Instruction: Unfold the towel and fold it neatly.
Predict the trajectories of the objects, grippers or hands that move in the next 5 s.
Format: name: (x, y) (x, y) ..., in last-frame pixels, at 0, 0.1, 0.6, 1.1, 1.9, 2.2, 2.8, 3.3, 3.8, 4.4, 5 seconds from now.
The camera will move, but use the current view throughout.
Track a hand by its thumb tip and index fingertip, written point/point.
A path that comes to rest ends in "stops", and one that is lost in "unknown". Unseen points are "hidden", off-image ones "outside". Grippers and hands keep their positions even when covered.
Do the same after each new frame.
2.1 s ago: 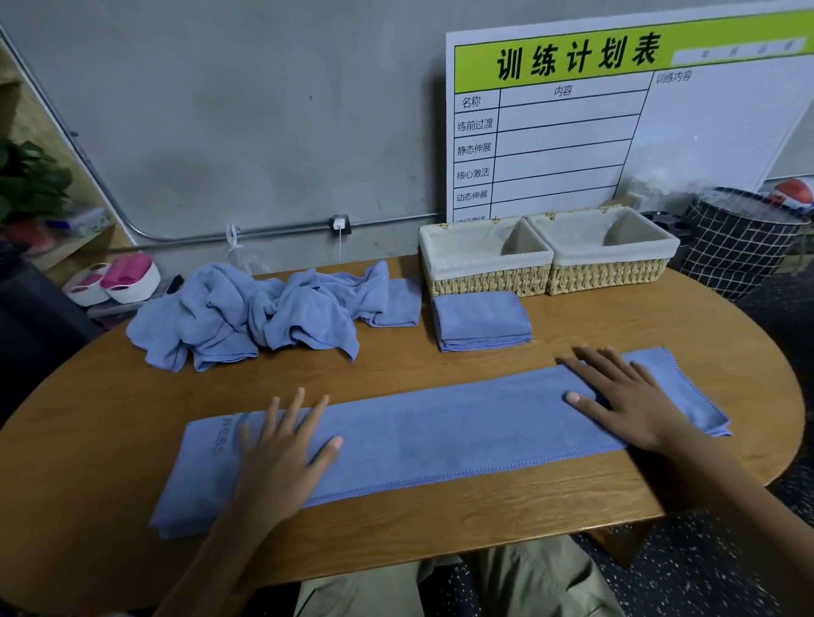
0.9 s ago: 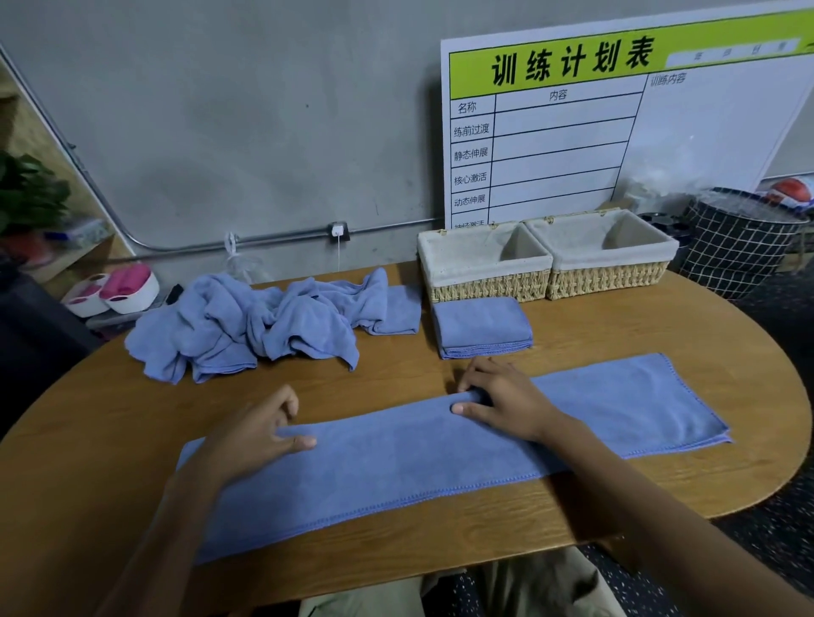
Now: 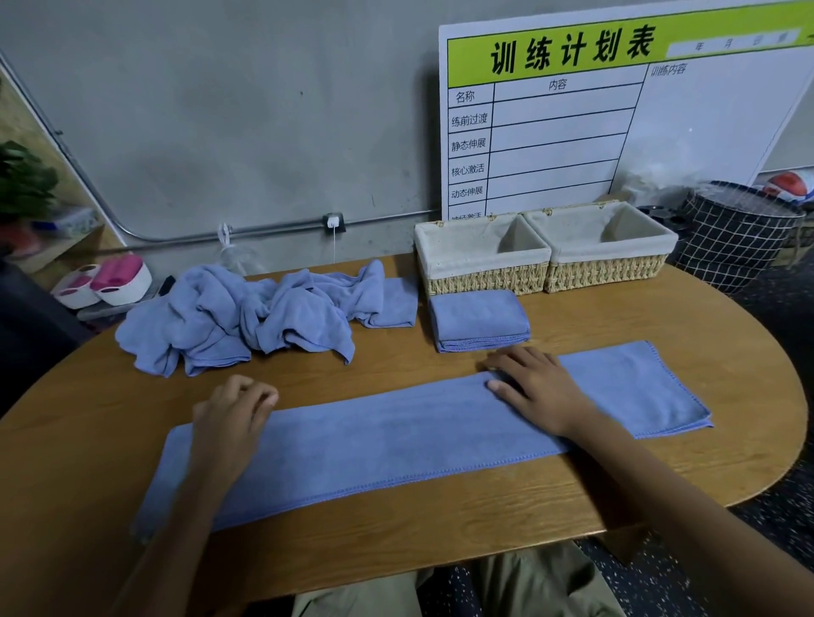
left hand: (268, 396)/(269, 400) (296, 403)/(299, 396) (345, 456)/(335, 407) (347, 448)/(339, 401) (290, 449)/(258, 412) (352, 437)/(331, 390) (292, 445)/(266, 408) (290, 447)/(266, 400) (292, 439)/(271, 423) (696, 427)/(666, 404) (696, 413)/(660, 376)
right hand: (491, 379)/(486, 369) (494, 380)/(490, 364) (459, 433)/(451, 384) (447, 429)/(435, 384) (554, 402)/(547, 359) (472, 412)/(463, 370) (576, 385)/(571, 346) (581, 386)/(575, 346) (633, 354)/(633, 345) (629, 333)/(638, 337) (628, 299)/(621, 297)

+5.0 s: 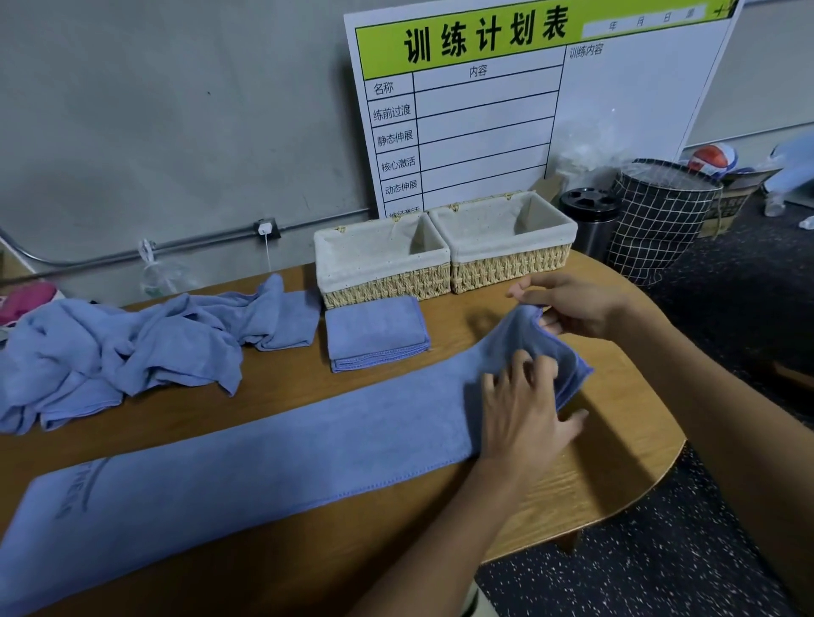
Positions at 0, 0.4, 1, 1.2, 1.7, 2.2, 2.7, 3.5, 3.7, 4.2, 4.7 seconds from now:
blue towel with printed logo: (312, 454) (304, 456) (299, 457) (279, 464) (210, 464) (124, 506) (163, 502) (173, 500) (187, 490) (173, 498) (186, 491)
left hand: (585, 415)/(547, 381) (547, 363)/(527, 384) (475, 360)/(465, 410) (407, 383)/(409, 415) (151, 446)/(140, 480) outside outside outside (7, 519)/(3, 498) outside (0, 524)/(2, 505)
right hand: (520, 298)/(512, 297) (512, 288)/(503, 305) (473, 303)/(477, 308) (399, 294)/(403, 308) (143, 347)/(154, 362) outside/(12, 436) (72, 440)/(77, 429) (213, 419)/(224, 426) (242, 410)/(247, 417) (260, 390)/(279, 403) (251, 402)/(266, 407)

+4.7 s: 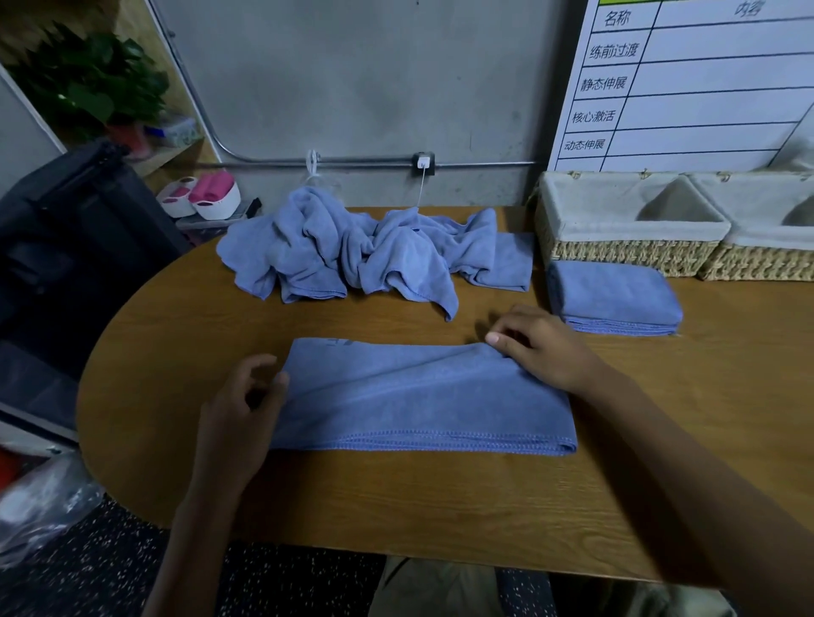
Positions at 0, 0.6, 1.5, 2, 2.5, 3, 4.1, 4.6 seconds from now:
blue towel with printed logo: (420, 397) (421, 390) (416, 388) (423, 389) (430, 387) (432, 383) (437, 385) (418, 373)
left hand: (284, 372)/(278, 356) (295, 325)/(298, 317) (571, 436)/(555, 414) (592, 461)/(570, 450) (616, 469)/(582, 436) (593, 443)/(567, 447) (598, 462)/(563, 441) (477, 395)/(460, 420)
right hand: (488, 333)/(491, 342) (493, 327)/(495, 333) (521, 341)/(520, 338) (527, 329)/(527, 331) (537, 331)/(537, 337) (541, 322)/(561, 341) (564, 331)/(552, 321) (520, 320)/(506, 302)

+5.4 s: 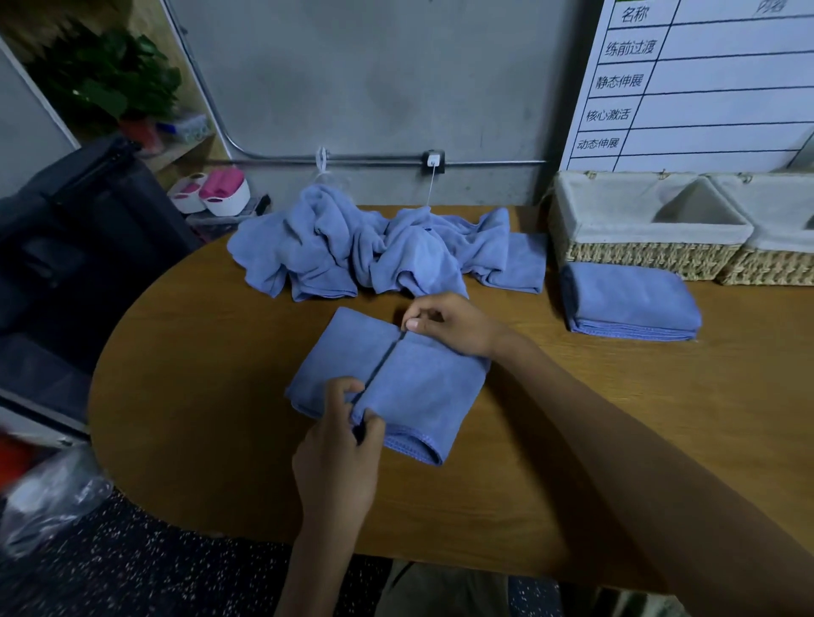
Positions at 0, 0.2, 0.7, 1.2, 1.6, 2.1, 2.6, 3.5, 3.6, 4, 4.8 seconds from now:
blue towel with printed logo: (392, 382) (391, 380) (401, 374) (395, 376) (394, 371) (398, 379) (395, 386) (395, 377) (394, 377) (395, 377) (414, 351)
left hand: (367, 405)/(360, 387) (365, 390)/(362, 374) (402, 395)/(390, 354) (380, 397)/(371, 371) (425, 415)/(411, 385) (424, 451)/(407, 412) (371, 379)/(362, 353) (424, 464)/(413, 407) (419, 456)/(411, 410) (404, 440)/(407, 415) (385, 334)/(351, 307)
right hand: (409, 321)/(406, 327) (411, 321)/(410, 329) (432, 327)/(429, 336) (448, 314)/(444, 325) (441, 339)/(434, 335) (445, 375)/(437, 371) (423, 357)/(413, 347) (434, 370)/(424, 360) (434, 379)/(424, 363) (438, 413)/(419, 382) (445, 304)/(448, 322)

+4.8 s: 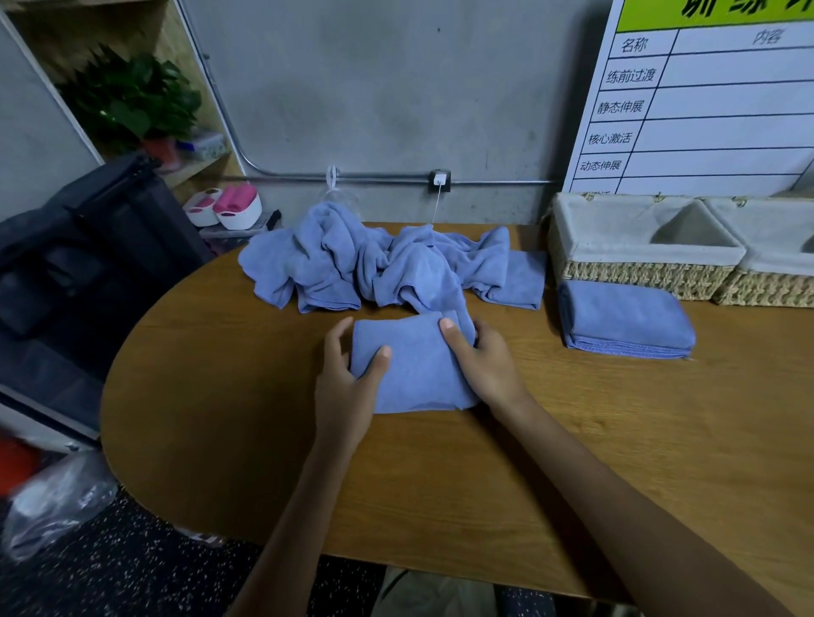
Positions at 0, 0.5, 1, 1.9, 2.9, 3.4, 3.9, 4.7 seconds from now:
blue towel with printed logo: (413, 363) (429, 365) (423, 369) (474, 386) (746, 400) outside (789, 340) (767, 332)
left hand: (385, 346)/(354, 319) (401, 337)/(403, 313) (379, 354)/(378, 325) (449, 373)/(424, 339) (563, 368)/(545, 341) (589, 384)/(558, 353) (594, 385)/(560, 356) (566, 389)/(553, 376)
right hand: (444, 318)/(447, 336) (462, 314)/(455, 299) (459, 354)/(460, 325) (492, 373)/(508, 336) (760, 379)/(733, 364) (756, 396)/(735, 369) (735, 328)/(712, 315) (580, 350)/(571, 350)

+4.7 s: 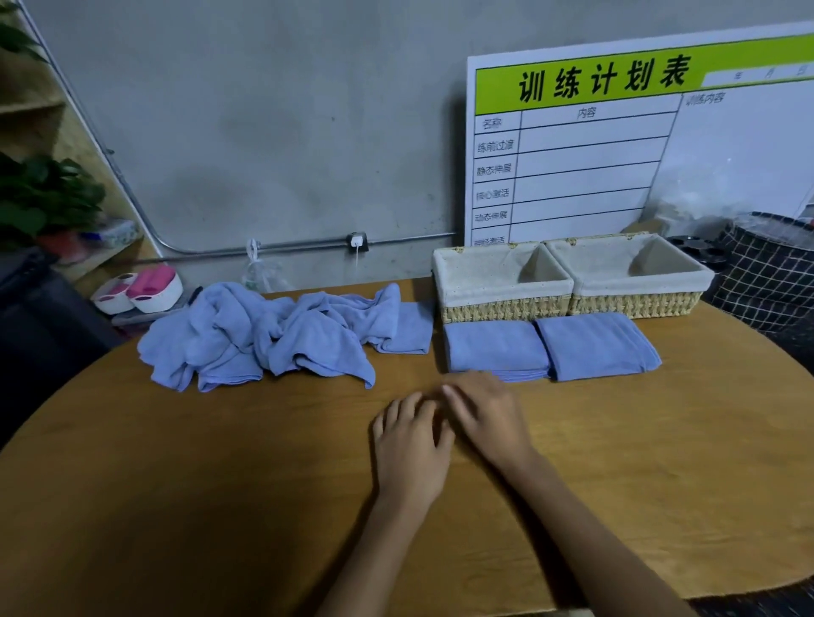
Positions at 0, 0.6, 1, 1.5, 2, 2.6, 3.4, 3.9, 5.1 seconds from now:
blue towel: (318, 343) (321, 340) (321, 344) (396, 421) (413, 443) (433, 450) (451, 423) (459, 455) (460, 446)
left hand: (444, 422)/(439, 412) (288, 353)/(281, 349) (289, 344)/(286, 341) (410, 463)/(411, 448) (330, 416)/(340, 416) (271, 433)/(247, 465) (316, 424)/(311, 428) (300, 451)/(286, 464) (304, 482)/(299, 474)
right hand: (449, 385)/(444, 386) (350, 357)/(356, 338) (376, 330)/(375, 327) (451, 405)/(445, 408) (463, 413)/(463, 404) (535, 410)/(540, 403) (544, 405)/(548, 394) (565, 423)/(565, 408) (568, 421)/(564, 406)

